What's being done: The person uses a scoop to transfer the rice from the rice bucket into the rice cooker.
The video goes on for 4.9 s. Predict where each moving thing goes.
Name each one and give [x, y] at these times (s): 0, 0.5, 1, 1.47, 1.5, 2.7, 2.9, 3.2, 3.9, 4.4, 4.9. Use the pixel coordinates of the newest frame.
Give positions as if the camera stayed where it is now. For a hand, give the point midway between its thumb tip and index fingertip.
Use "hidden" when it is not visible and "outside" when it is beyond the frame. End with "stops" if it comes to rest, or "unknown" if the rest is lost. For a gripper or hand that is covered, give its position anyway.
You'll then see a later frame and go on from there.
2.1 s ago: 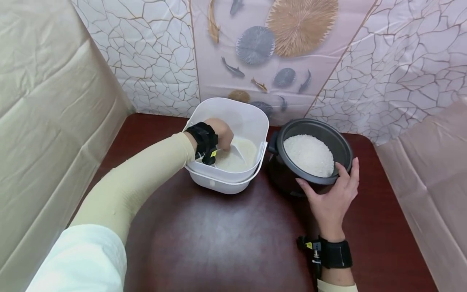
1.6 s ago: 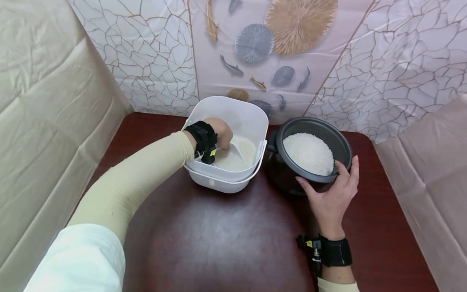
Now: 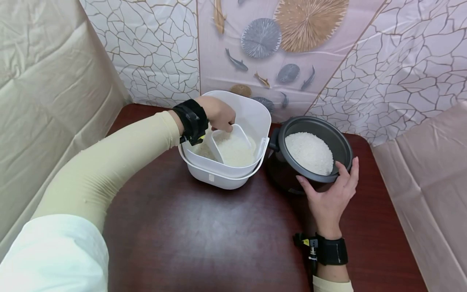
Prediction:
white plastic rice scoop: [231, 146] [234, 142] [236, 135] [234, 136] [234, 136] [236, 120] [243, 114] [254, 110] [277, 110] [297, 117] [307, 127]
left hand: [229, 130] [233, 123] [236, 115] [233, 116] [233, 116] [225, 101] [229, 95] [239, 91] [264, 89] [289, 94] [303, 103]

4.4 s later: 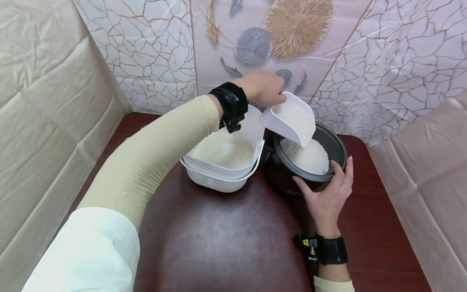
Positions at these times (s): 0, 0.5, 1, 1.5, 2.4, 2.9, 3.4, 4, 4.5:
white plastic rice scoop: [290, 119] [300, 128] [310, 134] [309, 136] [296, 129] [293, 128] [291, 126] [287, 122] [292, 120]
left hand: [281, 97] [296, 106] [307, 112] [309, 114] [297, 106] [294, 104] [295, 103] [291, 99] [297, 97]

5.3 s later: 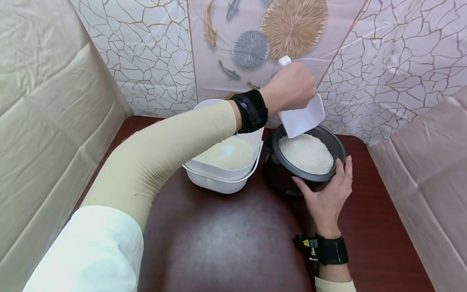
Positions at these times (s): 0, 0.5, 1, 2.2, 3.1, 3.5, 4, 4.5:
white plastic rice scoop: [301, 114] [298, 114] [274, 102] [219, 128] [221, 149] [221, 151] [220, 142] [217, 144]
left hand: [303, 92] [295, 90] [261, 84] [222, 118] [224, 121] [225, 123] [224, 124] [219, 125]

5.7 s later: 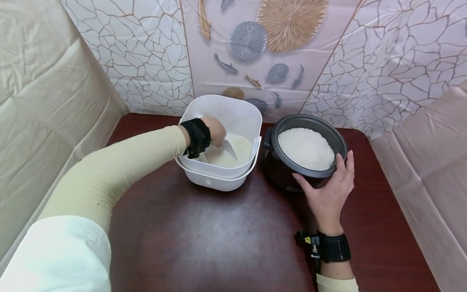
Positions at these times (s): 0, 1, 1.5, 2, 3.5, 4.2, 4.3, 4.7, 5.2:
white plastic rice scoop: [220, 153] [221, 155] [221, 154] [222, 151] [221, 142] [222, 128] [223, 126] [233, 117] [255, 113]
left hand: [219, 143] [218, 148] [217, 146] [220, 140] [214, 121] [210, 110] [211, 108] [219, 101] [242, 95]

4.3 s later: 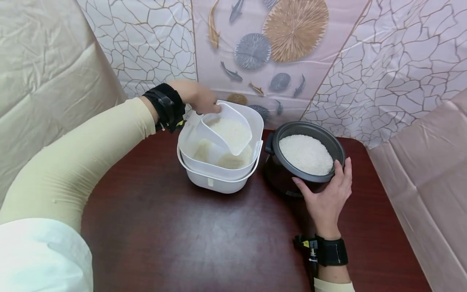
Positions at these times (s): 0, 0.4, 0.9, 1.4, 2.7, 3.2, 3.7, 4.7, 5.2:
white plastic rice scoop: [227, 129] [237, 121] [258, 118] [279, 117] [278, 120] [277, 119] [277, 119] [300, 126] [311, 121]
left hand: [216, 112] [224, 105] [246, 100] [266, 100] [272, 99] [273, 99] [274, 99] [304, 102] [310, 99]

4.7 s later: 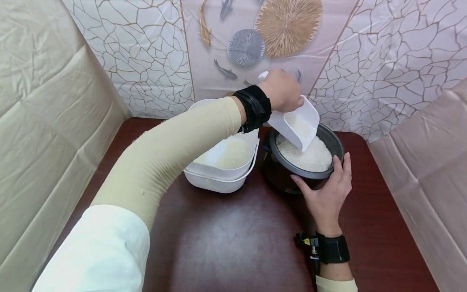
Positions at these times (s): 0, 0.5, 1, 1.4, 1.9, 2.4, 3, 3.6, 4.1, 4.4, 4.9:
white plastic rice scoop: [296, 122] [307, 117] [306, 114] [307, 111] [312, 107] [313, 107] [309, 109] [292, 104] [261, 104] [239, 108] [217, 124]
left hand: [300, 98] [305, 95] [302, 94] [303, 97] [307, 95] [307, 94] [297, 95] [276, 91] [244, 92] [222, 97] [204, 111]

